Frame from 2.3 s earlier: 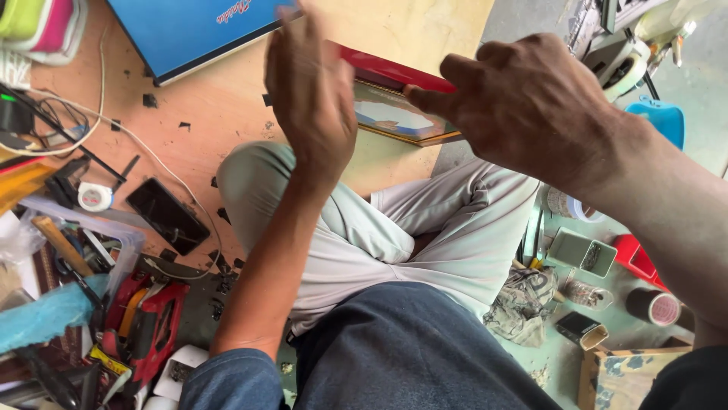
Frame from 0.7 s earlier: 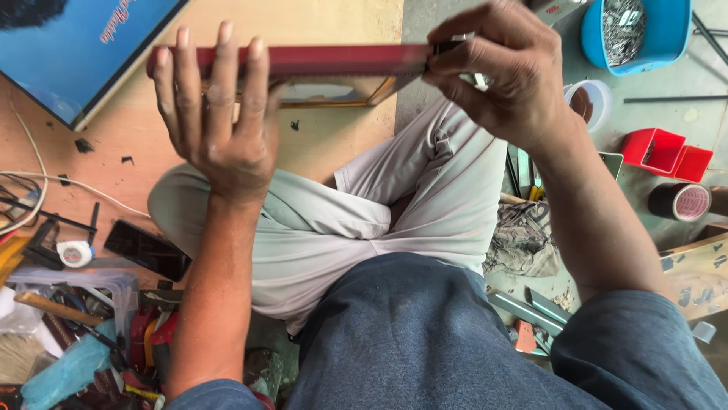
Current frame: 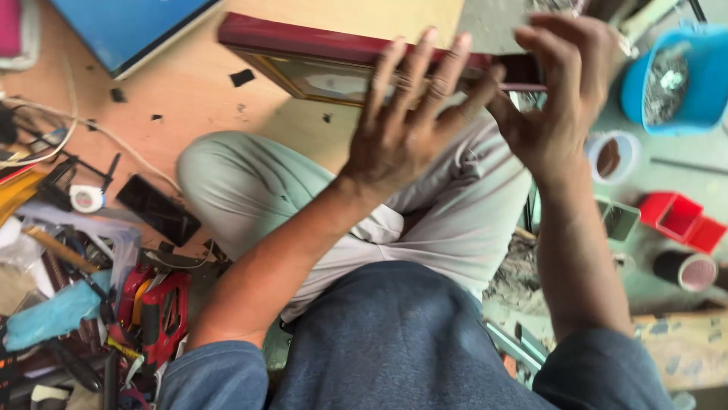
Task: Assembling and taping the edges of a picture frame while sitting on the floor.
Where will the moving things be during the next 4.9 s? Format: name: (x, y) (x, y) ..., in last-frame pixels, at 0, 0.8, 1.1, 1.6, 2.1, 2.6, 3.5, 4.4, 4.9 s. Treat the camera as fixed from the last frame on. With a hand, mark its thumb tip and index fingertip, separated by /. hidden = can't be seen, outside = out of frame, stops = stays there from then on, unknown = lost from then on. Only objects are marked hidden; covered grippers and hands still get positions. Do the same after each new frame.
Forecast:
picture frame with gold inner border: (347, 71) (356, 72) (354, 68) (352, 69) (332, 86) (327, 84) (300, 88) (365, 71) (373, 74)
maroon tape roll: (523, 73) (528, 72) (511, 77) (504, 87) (526, 87) (525, 78) (517, 88) (552, 67) (552, 59)
left hand: (466, 101)/(493, 71) (259, 30)/(247, 6) (258, 18)/(259, 48) (256, 19)/(254, 54) (251, 25)/(266, 62) (256, 38)/(265, 69) (228, 39)/(271, 2) (226, 9)/(272, 34) (234, 10)/(268, 34)
right hand: (483, 82)/(518, 47) (483, 68)/(488, 69) (457, 73)/(460, 61) (447, 78)/(454, 70) (393, 78)/(397, 66) (361, 74)/(350, 58) (280, 65)/(252, 38) (349, 64)/(340, 18) (467, 72)/(481, 43)

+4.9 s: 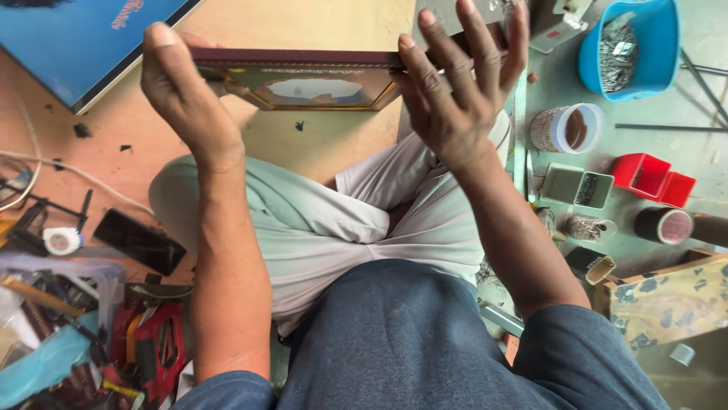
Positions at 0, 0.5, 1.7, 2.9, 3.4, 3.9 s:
picture frame with gold inner border: (309, 80) (291, 71) (351, 105) (340, 131) (353, 120) (335, 113)
maroon tape roll: (480, 43) (458, 43) (219, 77) (228, 96) (245, 82) (234, 108)
left hand: (155, 34)/(198, 53) (424, 53)/(404, 28) (225, 87)/(202, 60) (230, 99)/(208, 75) (247, 90)/(228, 70) (238, 104)/(229, 101)
right hand: (401, 66)/(407, 37) (466, 53)/(468, 37) (556, 97)/(557, 74) unknown

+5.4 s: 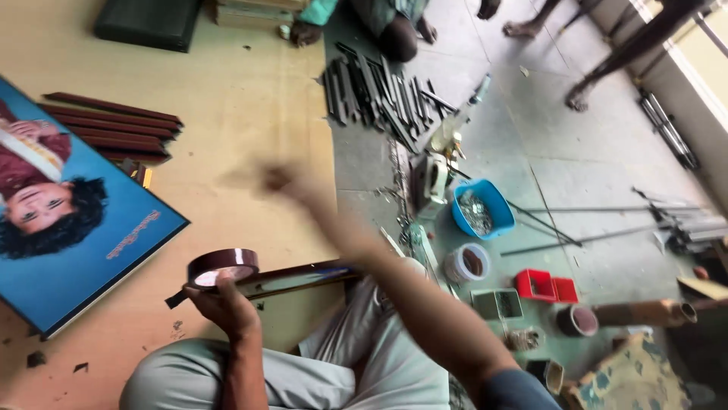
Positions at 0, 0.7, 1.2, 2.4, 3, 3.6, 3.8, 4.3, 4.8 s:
picture frame with gold inner border: (296, 278) (289, 269) (267, 268) (247, 274) (244, 274) (272, 260) (289, 254) (305, 248) (302, 246)
maroon tape roll: (223, 268) (216, 265) (205, 255) hidden hidden (331, 226) (392, 209) (407, 223) (400, 221)
left hand: (223, 273)/(205, 269) (218, 270)/(196, 266) (201, 261)/(185, 264) (184, 272)/(191, 273) (185, 274)/(185, 260) (265, 272)/(237, 247) (266, 273)/(239, 249) (270, 271)/(250, 246) (262, 275)/(255, 248)
right hand: (296, 193)/(286, 147) (299, 291)/(316, 243) (262, 302)/(243, 278) (286, 259)/(260, 263) (284, 257)/(255, 263) (327, 240)/(315, 231) (377, 221)/(372, 212) (391, 235)/(392, 226) (385, 230)/(388, 224)

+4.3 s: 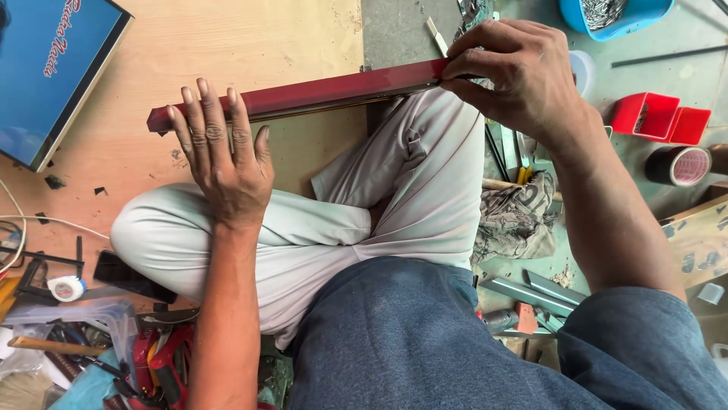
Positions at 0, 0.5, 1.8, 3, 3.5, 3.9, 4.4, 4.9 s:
picture frame with gold inner border: (313, 100) (308, 96) (264, 111) (268, 106) (261, 108) (263, 110) (236, 117) (250, 122)
maroon tape roll: (483, 71) (471, 69) (461, 63) (447, 64) (431, 66) (443, 73) (450, 67) (463, 66)
left hand: (267, 126)/(232, 90) (260, 126)/(239, 94) (345, 115)/(316, 70) (159, 111)/(167, 135) (154, 114)/(165, 134) (158, 112)/(169, 127) (155, 116)/(170, 128) (172, 119)/(191, 127)
right hand: (449, 87)/(454, 74) (441, 81)/(448, 73) (415, 77)/(412, 74) (402, 86)/(396, 77) (384, 88)/(384, 79) (340, 103)/(341, 91) (284, 111)/(277, 99) (249, 124)/(242, 117)

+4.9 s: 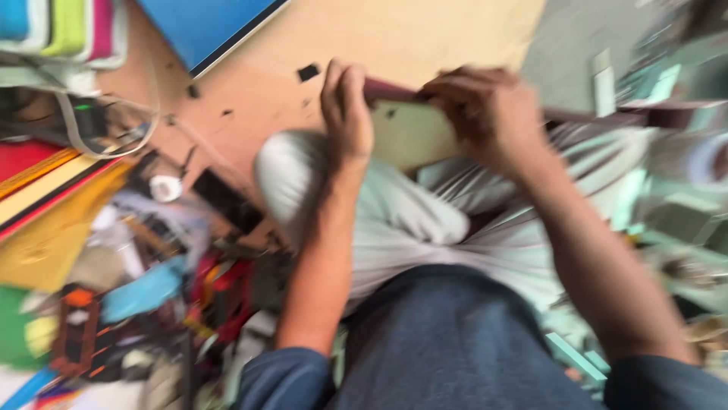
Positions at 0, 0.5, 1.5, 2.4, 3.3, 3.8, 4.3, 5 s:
picture frame with gold inner border: (427, 98) (468, 103) (494, 107) (478, 103) (517, 111) (487, 116) (569, 99) (505, 101)
maroon tape roll: (677, 115) (666, 113) (685, 120) (680, 109) outside (668, 110) (455, 43) (427, 35)
left hand: (351, 70)/(359, 84) (348, 72)/(358, 63) (354, 65)/(363, 26) (356, 56)/(359, 75) (620, 107)/(631, 63) (605, 121)/(609, 99) (429, 77)/(413, 45) (440, 63)/(394, 38)
right hand: (437, 99)/(432, 90) (409, 100)/(409, 88) (379, 100)/(373, 75) (609, 129)/(643, 109) outside (686, 110)/(684, 98) (480, 66)/(512, 18) (569, 175)/(651, 97)

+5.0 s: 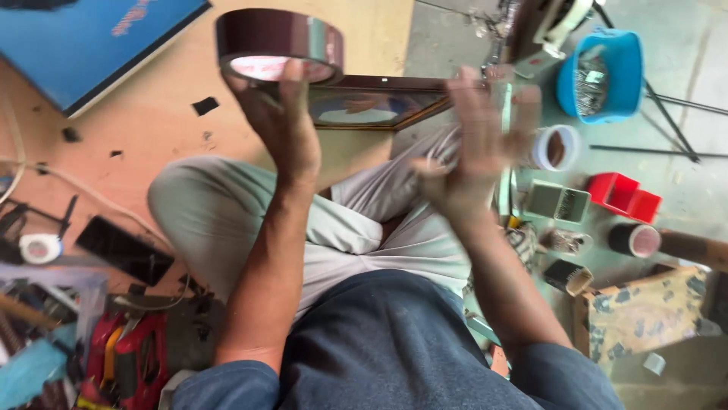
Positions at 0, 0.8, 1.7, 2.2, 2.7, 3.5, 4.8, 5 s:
picture frame with gold inner border: (364, 102) (347, 125) (337, 120) (341, 118) (344, 119) (409, 112) (361, 96) (361, 102)
maroon tape roll: (280, 48) (220, 53) (418, 98) hidden hidden (558, 127) (514, 109) (508, 119)
left hand: (295, 71)/(252, 53) (305, 102)/(242, 65) (280, 111)/(277, 87) (320, 95)/(271, 70) (258, 86)/(255, 56) (376, 114)/(361, 81) (453, 128)/(491, 91) (429, 119)/(492, 107)
right hand: (415, 154)/(463, 84) (256, 62)/(230, 11) (406, 119)/(371, 106) (407, 126)/(353, 114) (397, 126)/(368, 117) (517, 128)/(526, 123) (610, 133)/(562, 106) (625, 87)/(583, 68)

